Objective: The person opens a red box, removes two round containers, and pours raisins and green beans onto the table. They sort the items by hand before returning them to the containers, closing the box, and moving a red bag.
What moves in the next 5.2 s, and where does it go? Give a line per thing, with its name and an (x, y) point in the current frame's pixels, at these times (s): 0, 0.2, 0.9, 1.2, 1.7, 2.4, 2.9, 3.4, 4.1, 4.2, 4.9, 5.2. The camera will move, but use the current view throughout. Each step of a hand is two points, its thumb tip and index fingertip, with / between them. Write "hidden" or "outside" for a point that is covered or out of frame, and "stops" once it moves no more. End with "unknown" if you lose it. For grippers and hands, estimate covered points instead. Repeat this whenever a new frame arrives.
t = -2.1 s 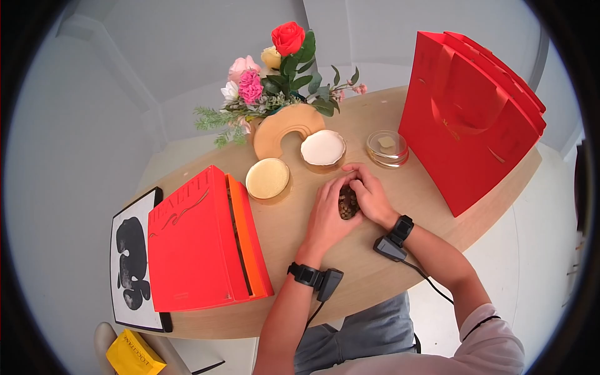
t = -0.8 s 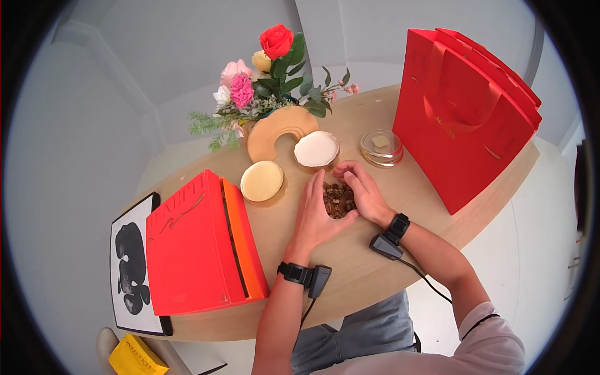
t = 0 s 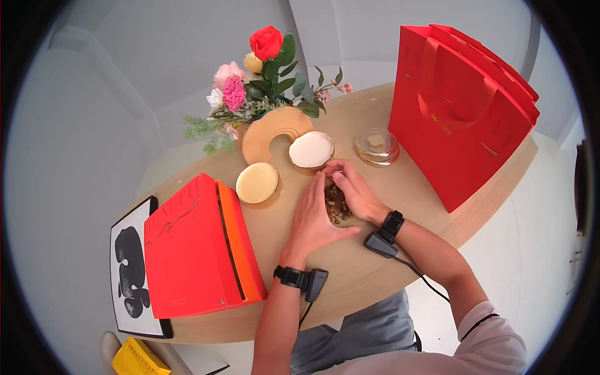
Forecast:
left hand: (355, 226)/(320, 171) (357, 225)/(328, 171) (352, 219)/(331, 177) (351, 219)/(331, 178) (355, 231)/(330, 180) (355, 226)/(332, 180) (354, 228)/(327, 182) (340, 241)/(300, 190) (338, 239)/(303, 193) (339, 239)/(306, 192) (342, 239)/(311, 185) (342, 239)/(312, 182)
right hand: (336, 173)/(330, 165) (336, 172)/(328, 165) (336, 173)/(328, 169) (336, 174)/(327, 171) (336, 174)/(328, 172) (335, 178)/(326, 174) (339, 172)/(332, 168) (344, 227)/(337, 177) (350, 236)/(337, 178) (350, 237)/(334, 180) (348, 236)/(329, 178) unknown

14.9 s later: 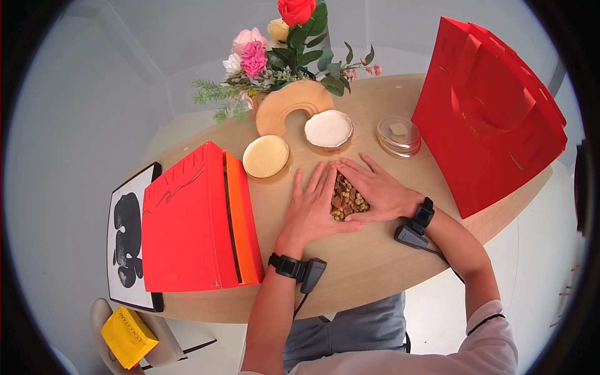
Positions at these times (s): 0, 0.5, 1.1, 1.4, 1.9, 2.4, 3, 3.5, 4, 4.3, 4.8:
pile of mixed raisins and green beans: (347, 199) (346, 198) (346, 198) (346, 198) (347, 198) (346, 198) (347, 198) (347, 196) (357, 198) stops

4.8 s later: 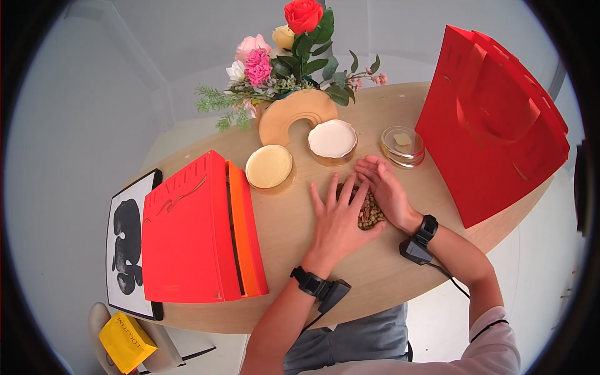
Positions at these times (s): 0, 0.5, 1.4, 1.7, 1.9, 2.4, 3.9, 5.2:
left hand: (381, 223)/(365, 182) (373, 223)/(359, 178) (370, 221)/(365, 188) (369, 220)/(364, 188) (369, 217)/(361, 187) (371, 216)/(362, 184) (378, 224)/(370, 191) (376, 224)/(378, 213)
right hand: (382, 162)/(365, 157) (363, 163)/(355, 160) (363, 167)/(353, 165) (363, 167)/(352, 168) (368, 163)/(354, 167) (370, 165)/(355, 163) (384, 162)/(373, 151) (364, 175)/(348, 155)

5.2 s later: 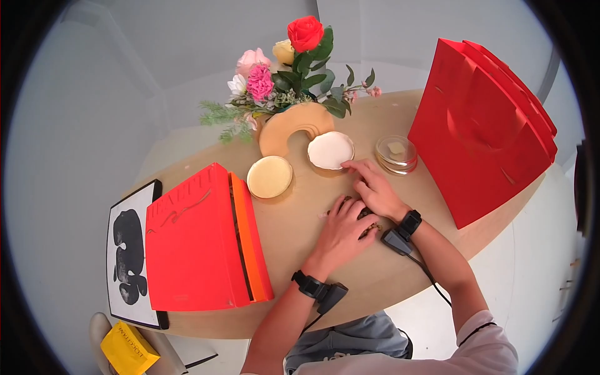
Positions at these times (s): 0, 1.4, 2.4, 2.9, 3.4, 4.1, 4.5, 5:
pile of mixed raisins and green beans: (364, 220) (353, 224) (351, 223) (350, 224) stops
small pinch of green beans: hidden hidden (377, 208) (377, 205) (369, 193) (327, 168) stops
left hand: (373, 229)/(374, 219) (357, 235)/(354, 205) (348, 232)/(351, 204) stops
right hand: (360, 184)/(345, 165) (371, 242)/(364, 203) (371, 217)/(368, 209) (371, 216)/(370, 211) (367, 202)/(366, 200) (345, 152)/(343, 144) (380, 236)/(369, 206) (365, 222)/(361, 212)

